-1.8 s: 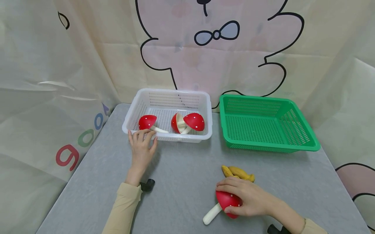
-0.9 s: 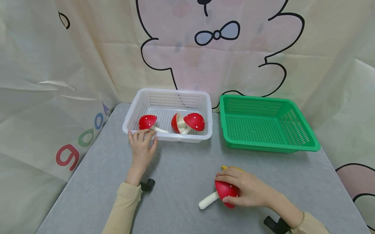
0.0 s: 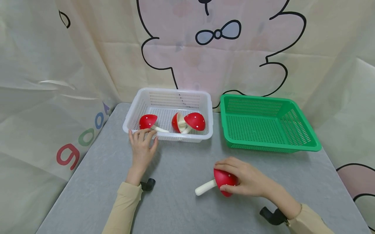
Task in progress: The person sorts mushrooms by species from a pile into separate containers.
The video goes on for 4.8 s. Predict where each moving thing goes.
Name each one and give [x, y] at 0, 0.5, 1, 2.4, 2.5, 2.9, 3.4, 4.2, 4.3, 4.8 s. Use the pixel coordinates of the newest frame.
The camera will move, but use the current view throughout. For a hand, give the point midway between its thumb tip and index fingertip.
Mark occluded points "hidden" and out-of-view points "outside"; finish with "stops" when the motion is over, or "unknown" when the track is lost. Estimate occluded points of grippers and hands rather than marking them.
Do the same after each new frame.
red mushroom with long white stem: [220, 182] [217, 177] [214, 173] [201, 157] [201, 155] [198, 149] [193, 140] [189, 128] [189, 127] [186, 119]
right hand: [220, 181] [217, 176] [214, 171] [202, 155] [202, 154] [199, 147] [194, 137] [190, 125] [190, 123] [186, 116]

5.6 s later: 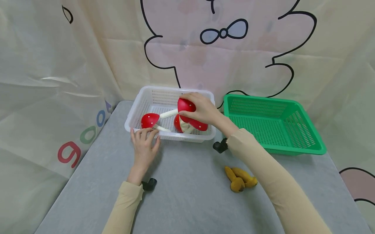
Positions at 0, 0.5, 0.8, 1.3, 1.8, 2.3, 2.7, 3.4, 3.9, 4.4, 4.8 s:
red mushroom with long white stem: [182, 109] [179, 106] [177, 110] [176, 115] [174, 117] [173, 121] [172, 119] [167, 112] stops
left hand: [160, 134] [160, 134] [161, 135] [161, 137] [161, 137] [161, 137] [160, 137] [160, 136] [161, 138] [164, 139] [178, 144]
right hand: [182, 106] [180, 104] [178, 106] [177, 111] [176, 113] [175, 116] [179, 117] [183, 116] [194, 121] [212, 130] [227, 136]

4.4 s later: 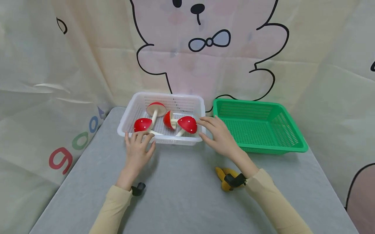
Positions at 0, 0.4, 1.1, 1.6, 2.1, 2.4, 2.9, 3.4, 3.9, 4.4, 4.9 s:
small yellow-brown mushroom with round cap: [223, 181] [223, 181] [223, 181] [223, 181] [223, 181] [223, 181] [228, 183] [227, 183] [227, 182] [229, 180] [237, 170]
left hand: [156, 139] [169, 143] [192, 150] [210, 160] [224, 170] [231, 176] [235, 187] [234, 187] [233, 187] [234, 185] [242, 174]
right hand: [200, 129] [215, 133] [242, 143] [258, 145] [267, 146] [271, 147] [279, 149] stops

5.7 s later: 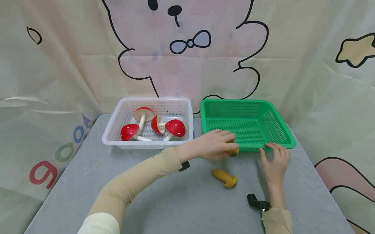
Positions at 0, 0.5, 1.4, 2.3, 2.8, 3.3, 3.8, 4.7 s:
small yellow-brown mushroom with round cap: [231, 150] [232, 137] [227, 135] [230, 136] stops
left hand: [235, 152] [237, 138] [236, 136] [233, 137] [238, 139] [243, 159] [237, 178] [234, 179]

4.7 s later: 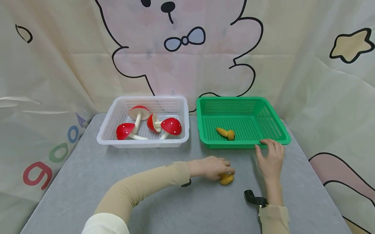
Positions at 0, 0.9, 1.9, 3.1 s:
small yellow-brown mushroom with wide cap: [224, 177] [225, 174] [233, 149] [230, 133]
left hand: [230, 177] [231, 172] [238, 147] [235, 131]

